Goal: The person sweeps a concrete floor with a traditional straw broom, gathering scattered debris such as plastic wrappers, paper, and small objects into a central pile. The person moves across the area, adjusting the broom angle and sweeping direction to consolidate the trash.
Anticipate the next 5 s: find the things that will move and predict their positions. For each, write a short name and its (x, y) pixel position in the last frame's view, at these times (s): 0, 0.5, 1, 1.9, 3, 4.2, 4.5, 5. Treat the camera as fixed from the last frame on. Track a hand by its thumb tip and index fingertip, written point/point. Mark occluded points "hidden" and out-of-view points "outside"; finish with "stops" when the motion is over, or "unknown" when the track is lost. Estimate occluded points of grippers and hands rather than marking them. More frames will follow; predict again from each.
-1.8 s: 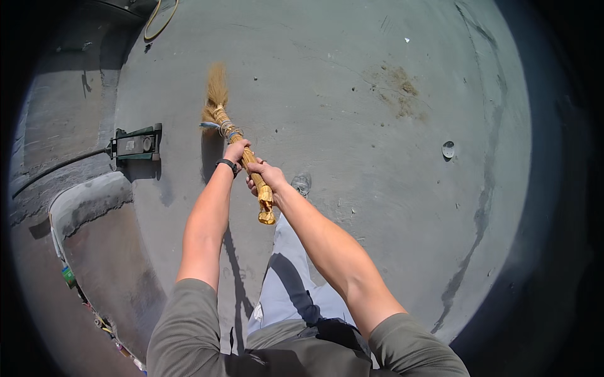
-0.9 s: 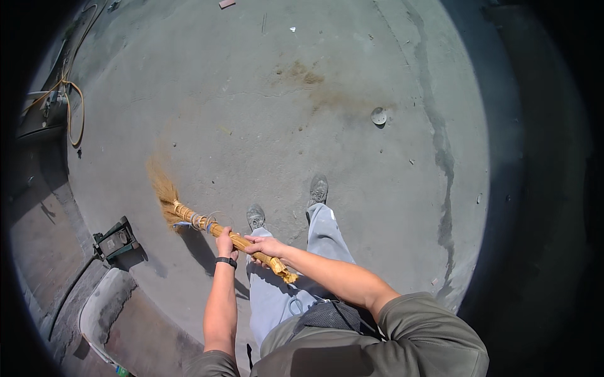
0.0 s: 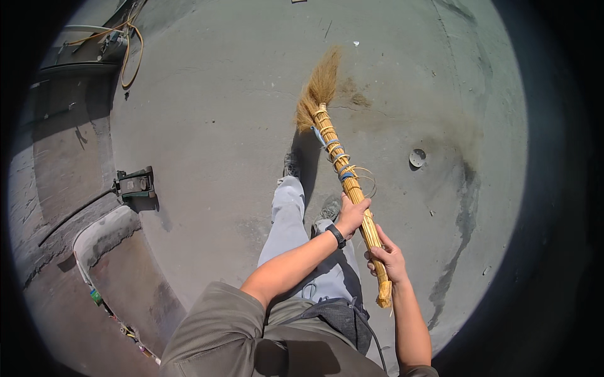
straw broom: (338, 158) (324, 125) (357, 101) (419, 81) (324, 8) outside outside outside
small pink box: outside outside outside outside (474, 27) (482, 63) stops
left hand: (369, 201)/(357, 195) (351, 163)/(340, 164) (375, 150)/(365, 144) (428, 121)/(416, 110) (357, 39)/(333, 39) outside outside outside
right hand: (372, 249)/(376, 227) (354, 181)/(360, 179) (373, 182)/(381, 169) (444, 140)/(440, 133) (366, 27)/(366, 35) outside outside outside

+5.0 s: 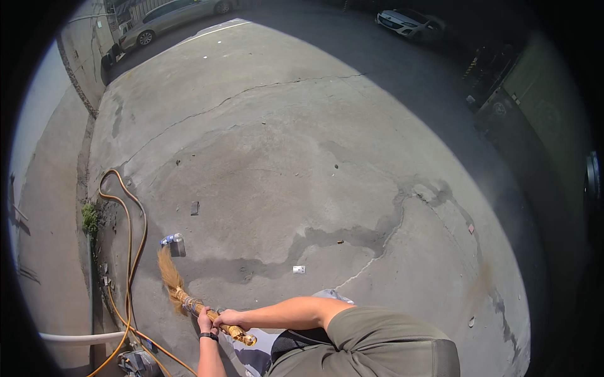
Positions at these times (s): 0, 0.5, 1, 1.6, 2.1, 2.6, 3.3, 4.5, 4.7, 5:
straw broom: (192, 305) (181, 278) (245, 281) (365, 274) (268, 233) (235, 206) (161, 159) (250, 132) (310, 124) (303, 107)
crushed plastic bottle with blue label: (174, 243) (174, 243) (323, 166) (376, 151) (396, 146) stops
left hand: (208, 303)/(212, 305) (203, 291)/(201, 295) (262, 310)/(261, 308) (385, 296)/(383, 298) (297, 253)/(287, 254) (259, 227)/(254, 232) (175, 167)/(175, 171) (257, 150)/(256, 152) (313, 140)/(314, 143) (308, 120)/(306, 122)
right hand: (217, 312)/(219, 312) (193, 304)/(196, 305) (244, 330)/(247, 325) (379, 311)/(389, 301) (304, 270)/(305, 259) (239, 223)/(249, 225) (171, 162)/(173, 165) (250, 135)/(253, 140) (299, 129)/(311, 136) (297, 110)/(306, 117)

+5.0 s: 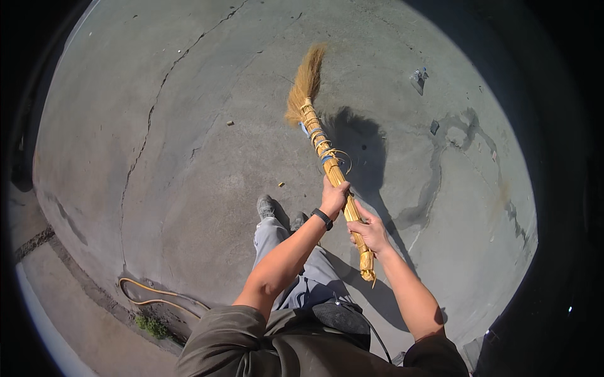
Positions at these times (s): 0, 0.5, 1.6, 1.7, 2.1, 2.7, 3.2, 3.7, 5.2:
straw broom: (325, 153) (270, 117) (421, 78) (418, 78) (343, 137) (381, 149) (352, 221) (479, 112) (462, 86)
left hand: (347, 184)/(338, 175) (304, 135)/(304, 139) (429, 98)/(421, 93) (430, 105)/(419, 98) (356, 149)/(358, 152) (416, 170)/(397, 166) (371, 212)/(373, 211) (488, 127)/(485, 127) (461, 97)/(465, 102)
right hand: (349, 225)/(354, 203) (305, 142)/(307, 138) (433, 105)/(432, 102) (438, 118)/(436, 110) (374, 152)/(366, 150) (436, 196)/(426, 178) (396, 222)/(389, 220) (499, 144)/(495, 134) (482, 106)/(474, 104)

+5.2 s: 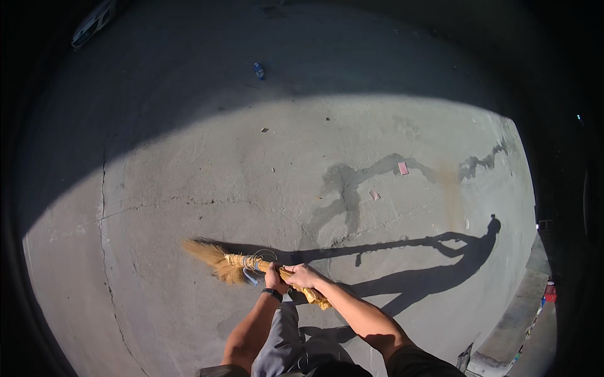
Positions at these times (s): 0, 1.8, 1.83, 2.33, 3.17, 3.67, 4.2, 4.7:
straw broom: (255, 264) (250, 224) (256, 228) (350, 312) (401, 326) (372, 207) (434, 254) (418, 209)
flat dark packet: (264, 130) (265, 170) (264, 164) (237, 92) stops
left hand: (271, 262)/(280, 263) (214, 272)/(220, 255) (219, 280)/(225, 263) (326, 317)/(321, 310) (378, 341)/(372, 331) (352, 234)/(351, 223) (422, 268)/(414, 263) (415, 206)/(408, 201)
right hand: (286, 283)/(285, 268) (217, 234)/(235, 231) (222, 241)/(243, 237) (325, 299)/(323, 301) (378, 323)/(382, 328) (338, 205)/(346, 207) (411, 255)/(416, 265) (394, 201)/(393, 205)

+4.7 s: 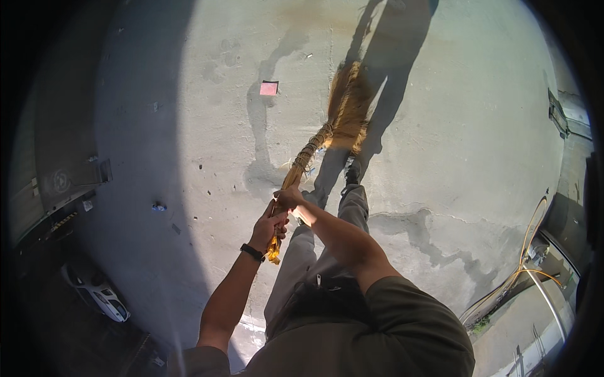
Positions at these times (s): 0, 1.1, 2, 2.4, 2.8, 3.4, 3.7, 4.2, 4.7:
straw broom: (307, 156) (279, 80) (384, 31) outside (464, 14) outside outside (221, 1) outside
round metal lid: hidden (393, 15) (393, 15) (393, 15) (393, 15) outside hidden hidden hidden
left hand: (282, 213)/(279, 200) (285, 126)/(283, 122) (378, 46)/(373, 45) (403, 5)/(371, 4) (472, 22)/(464, 22) outside (441, 6)/(438, 13) outside outside
right hand: (280, 197)/(290, 181) (262, 133)/(269, 113) (353, 60)/(370, 61) (349, 13)/(352, 11) (455, 26)/(461, 30) (352, 1)/outside (426, 13)/(430, 13) (227, 24)/(233, 26) outside

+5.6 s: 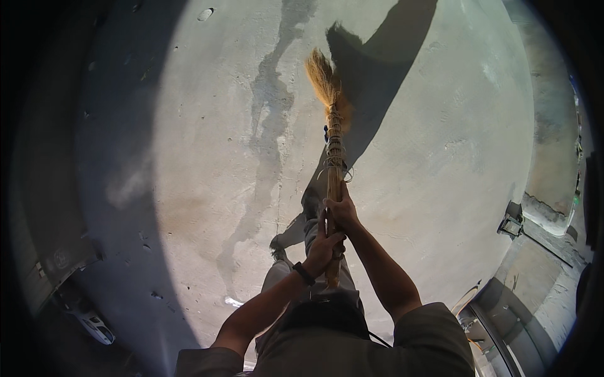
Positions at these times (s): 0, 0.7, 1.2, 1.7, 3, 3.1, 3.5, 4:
straw broom: (334, 154) (236, 120) (343, 52) outside outside outside outside outside
round metal lid: (206, 14) (206, 14) (206, 14) (206, 14) outside outside outside (200, 11)
left hand: (341, 234)/(326, 212) (271, 169)/(255, 157) (323, 70)/(325, 69) (310, 17)/(297, 20) outside outside outside outside
right hand: (326, 202)/(344, 181) (239, 160)/(246, 136) (314, 78)/(316, 82) (270, 33)/(286, 25) outside outside outside outside

